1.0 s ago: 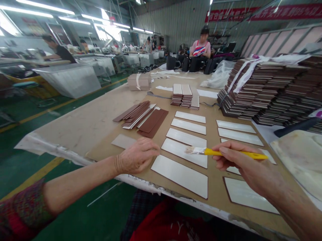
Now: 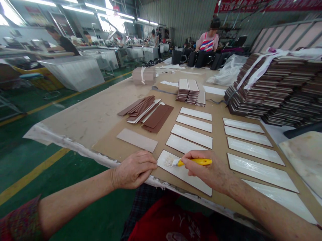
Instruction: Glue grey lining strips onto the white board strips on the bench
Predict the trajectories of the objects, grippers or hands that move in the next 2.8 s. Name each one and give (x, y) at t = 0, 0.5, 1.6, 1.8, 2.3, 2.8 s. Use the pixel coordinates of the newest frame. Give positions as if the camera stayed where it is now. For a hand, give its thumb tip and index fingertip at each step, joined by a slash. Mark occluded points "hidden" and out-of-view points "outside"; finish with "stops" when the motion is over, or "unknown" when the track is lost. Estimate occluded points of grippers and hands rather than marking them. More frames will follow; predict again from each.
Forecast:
yellow-handled glue brush: (188, 162) (214, 172) (183, 158) (187, 158) (185, 162) (210, 174)
right hand: (184, 161)/(183, 168) (208, 170)/(209, 179) (178, 158)/(177, 164) (181, 156)/(180, 162) (181, 161)/(180, 168) (204, 173)/(207, 183)

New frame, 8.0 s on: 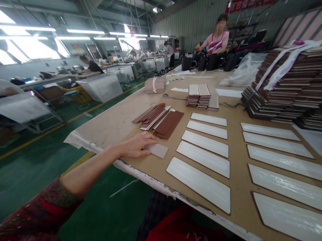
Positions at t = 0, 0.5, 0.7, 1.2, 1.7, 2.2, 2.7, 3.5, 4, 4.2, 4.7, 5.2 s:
grey lining strip: (153, 148) (150, 146) (154, 144) (195, 176) (238, 162) (215, 183) (199, 181) (197, 179) (195, 179) stops
left hand: (151, 153)/(159, 145) (150, 151)/(156, 142) (155, 150)/(161, 143) (188, 185)/(201, 171) (165, 156)/(171, 148) (171, 175)/(181, 161) (166, 173)/(175, 157) (167, 171)/(175, 158) (167, 171)/(174, 159) (167, 171)/(174, 159) (166, 171)/(175, 167) (167, 172)/(176, 167)

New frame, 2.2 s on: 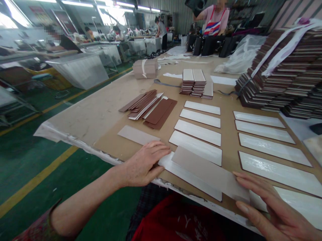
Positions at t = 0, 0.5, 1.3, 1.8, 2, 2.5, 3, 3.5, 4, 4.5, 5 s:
grey lining strip: (209, 173) (191, 170) (188, 167) (186, 167) (186, 167) (186, 167) (188, 168) (187, 167) (187, 167) (191, 170) (194, 173)
left hand: (163, 167)/(174, 152) (158, 166)/(167, 148) (159, 163)/(167, 149) (158, 163)/(167, 150) (159, 163)/(167, 150) (158, 163)/(168, 158) (159, 164)/(168, 158) (161, 167)/(167, 158) (162, 167)/(168, 159) (166, 171)/(170, 163) (169, 183)/(174, 165)
right hand: (241, 203)/(238, 180) (221, 193)/(217, 173) (216, 191)/(212, 173) (213, 191)/(209, 173) (212, 190)/(209, 173) (212, 189)/(207, 174) (213, 192)/(208, 177) (213, 193)/(207, 180) (211, 192)/(206, 179) (202, 200)/(203, 180) (209, 204)/(208, 182)

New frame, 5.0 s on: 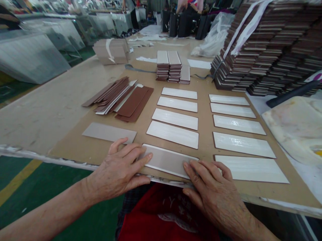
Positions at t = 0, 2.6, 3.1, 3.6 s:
grey lining strip: (169, 161) (186, 60) (184, 60) (182, 65)
white board strip: (169, 161) (186, 62) (184, 61) (182, 65)
right hand: (185, 187)/(185, 166) (187, 76)/(191, 73) (185, 77)/(188, 77) (188, 96)/(186, 92)

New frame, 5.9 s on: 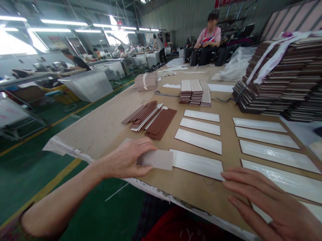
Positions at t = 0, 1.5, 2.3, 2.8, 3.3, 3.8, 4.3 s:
grey lining strip: (150, 159) (196, 170) (192, 169) (192, 168) stops
left hand: (150, 165)/(157, 153) (164, 169)/(170, 151) (164, 167)/(171, 153) (165, 166)/(172, 159) stops
right hand: (231, 201)/(216, 183) (224, 186)/(216, 169) (219, 182)/(210, 168) (219, 180)/(208, 168) (221, 182)/(208, 169) (220, 184)/(209, 170) (218, 184)/(209, 172)

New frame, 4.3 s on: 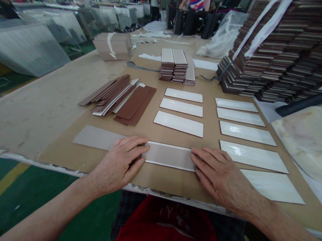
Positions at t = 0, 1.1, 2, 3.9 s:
grey lining strip: (171, 156) (174, 160) (168, 193) (190, 62)
white board strip: (171, 156) (174, 160) (168, 192) (190, 63)
left hand: (142, 158)/(150, 149) (149, 166)/(155, 153) (134, 167)/(140, 141) unknown
right hand: (199, 169)/(191, 157) (218, 177)/(213, 160) (200, 214)/(191, 189) (200, 82)/(197, 81)

